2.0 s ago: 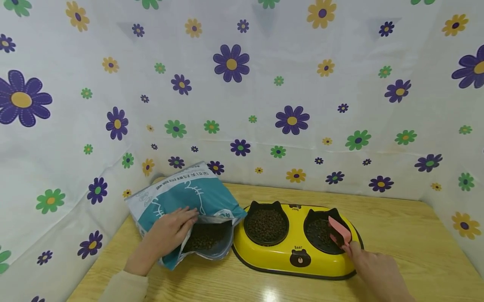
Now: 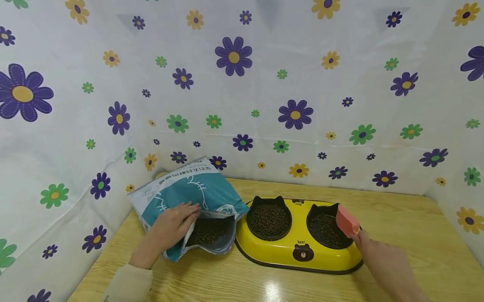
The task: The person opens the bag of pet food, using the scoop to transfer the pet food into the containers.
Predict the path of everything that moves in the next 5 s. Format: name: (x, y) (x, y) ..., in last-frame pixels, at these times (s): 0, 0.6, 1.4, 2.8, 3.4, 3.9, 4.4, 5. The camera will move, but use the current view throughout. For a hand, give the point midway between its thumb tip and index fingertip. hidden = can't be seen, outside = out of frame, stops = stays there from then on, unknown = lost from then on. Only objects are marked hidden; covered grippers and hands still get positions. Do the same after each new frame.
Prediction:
pink plastic scoop: (348, 222) (265, 240) (222, 237) (219, 234) (229, 221) (267, 201) (315, 210) (345, 223)
right hand: (340, 239) (270, 250) (224, 237) (223, 240) (238, 232) (270, 219) (313, 226) (340, 236)

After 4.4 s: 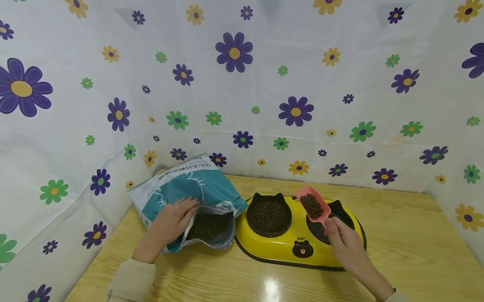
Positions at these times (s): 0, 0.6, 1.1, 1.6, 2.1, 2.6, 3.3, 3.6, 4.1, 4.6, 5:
pink plastic scoop: (315, 207) (345, 220) (342, 225) (341, 222) (342, 221) (349, 219) (319, 220) (296, 226) (255, 236) (227, 238) (222, 236)
right hand: (313, 223) (340, 233) (338, 236) (334, 238) (335, 236) (342, 236) (317, 231) (297, 237) (260, 245) (232, 243) (225, 233)

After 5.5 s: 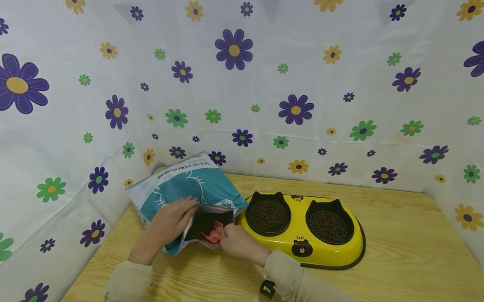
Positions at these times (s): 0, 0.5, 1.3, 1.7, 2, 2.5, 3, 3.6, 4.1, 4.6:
pink plastic scoop: (215, 233) (213, 231) (221, 226) (240, 215) (267, 210) (310, 207) (335, 214) (347, 221) (346, 219) (350, 217)
right hand: (216, 230) (216, 232) (225, 239) (241, 232) (266, 227) (304, 223) (327, 228) (339, 234) (338, 236) (343, 235)

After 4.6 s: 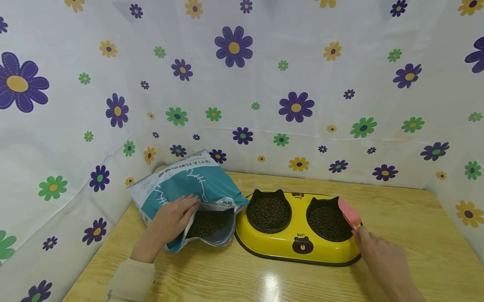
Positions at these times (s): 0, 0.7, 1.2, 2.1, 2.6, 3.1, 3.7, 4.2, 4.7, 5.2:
pink plastic scoop: (350, 214) (296, 224) (246, 239) (223, 233) (216, 230) (211, 228) (212, 229) (216, 224) (223, 220) (257, 211)
right hand: (343, 232) (296, 236) (249, 248) (225, 232) (217, 229) (213, 231) (219, 237) (223, 234) (230, 230) (261, 226)

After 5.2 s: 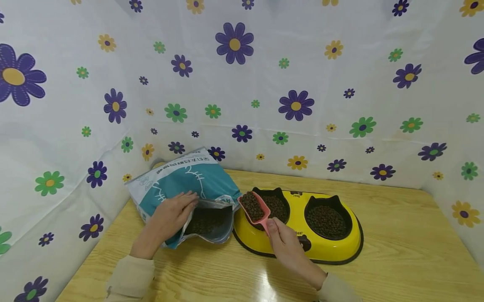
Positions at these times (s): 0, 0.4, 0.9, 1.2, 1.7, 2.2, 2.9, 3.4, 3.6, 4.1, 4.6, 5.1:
pink plastic scoop: (256, 209) (292, 204) (338, 207) (344, 213) (340, 215) (348, 214) (347, 211) (296, 219) (271, 226) (231, 232) (225, 230) (219, 229)
right hand: (259, 224) (293, 221) (335, 223) (340, 225) (332, 227) (341, 228) (342, 224) (298, 228) (274, 234) (237, 237) (228, 229) (223, 226)

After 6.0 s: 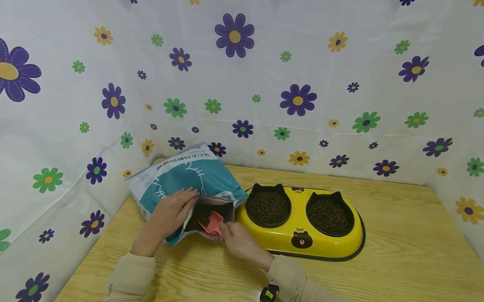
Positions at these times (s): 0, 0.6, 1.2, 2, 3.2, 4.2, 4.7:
pink plastic scoop: (213, 224) (213, 224) (215, 223) (245, 213) (332, 215) (339, 215) (348, 213)
right hand: (215, 227) (216, 234) (222, 234) (249, 226) (325, 229) (338, 231) (347, 229)

